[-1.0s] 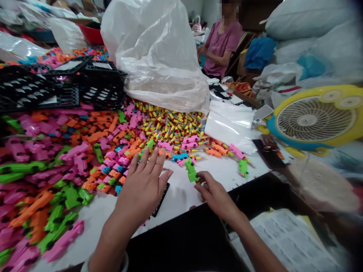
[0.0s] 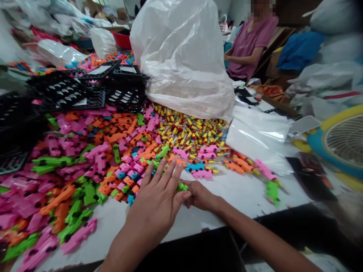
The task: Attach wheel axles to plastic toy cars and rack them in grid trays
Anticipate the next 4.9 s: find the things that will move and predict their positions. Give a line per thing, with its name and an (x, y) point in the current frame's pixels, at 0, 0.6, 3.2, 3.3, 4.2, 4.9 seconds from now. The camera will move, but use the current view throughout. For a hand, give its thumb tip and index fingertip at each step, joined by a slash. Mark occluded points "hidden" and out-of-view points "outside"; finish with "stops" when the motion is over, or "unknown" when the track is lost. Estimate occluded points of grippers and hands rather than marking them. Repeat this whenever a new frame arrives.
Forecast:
green toy car pen: (181, 187) (192, 197) hidden hidden hidden hidden
clear plastic bag: hidden hidden hidden (167, 142) (168, 132) (116, 118)
left hand: (187, 196)/(183, 168) (200, 238)/(193, 194) (120, 174)/(134, 175) (170, 167)/(169, 165) (150, 104)/(147, 108) (119, 159)/(126, 155)
right hand: (182, 201)/(186, 206) (185, 209)/(182, 212) unknown

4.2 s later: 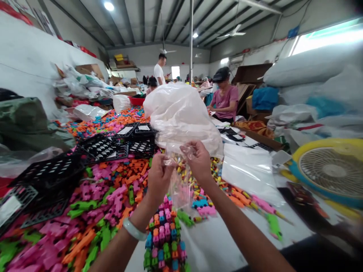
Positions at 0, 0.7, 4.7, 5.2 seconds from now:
black grid tray filled with toy cars: (164, 240) (164, 240) outside outside
clear plastic bag: (180, 175) (142, 164) (151, 257) (162, 246)
left hand: (171, 160)/(168, 162) (142, 197)/(146, 192) unknown
right hand: (184, 147)/(184, 146) (170, 190)/(163, 185) (182, 241)/(184, 246) outside

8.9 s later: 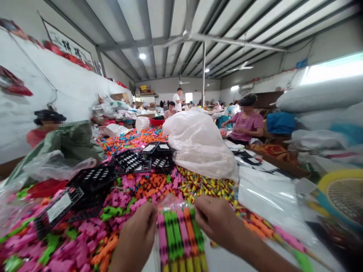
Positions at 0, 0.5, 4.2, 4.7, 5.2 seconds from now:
black grid tray filled with toy cars: (180, 240) outside hidden hidden hidden
clear plastic bag: (177, 219) (160, 241) hidden hidden hidden
stack of clear plastic bags: (269, 200) (269, 200) (269, 200) (269, 200) (271, 187)
right hand: (200, 209)/(202, 219) (170, 213)/(167, 219) (262, 239)/(265, 222) (255, 208)/(260, 193) (264, 195)/(260, 191)

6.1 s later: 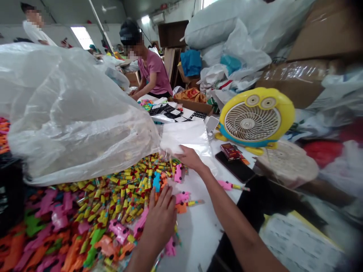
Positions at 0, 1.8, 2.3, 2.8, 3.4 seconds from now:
stack of clear plastic bags: (186, 144) (184, 171) stops
blue toy car pen: (157, 181) hidden hidden (145, 217) (145, 217)
left hand: (176, 206)/(177, 199) outside unknown

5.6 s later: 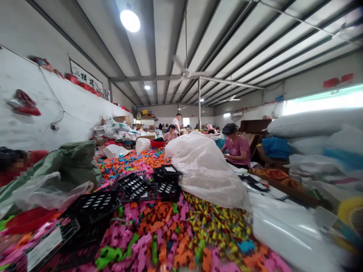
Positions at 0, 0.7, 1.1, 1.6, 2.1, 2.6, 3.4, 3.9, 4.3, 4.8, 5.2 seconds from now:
pink toy car pen: hidden hidden hidden hidden (233, 269) (233, 269) (233, 269) (233, 269) (233, 269) (233, 269) (236, 256)

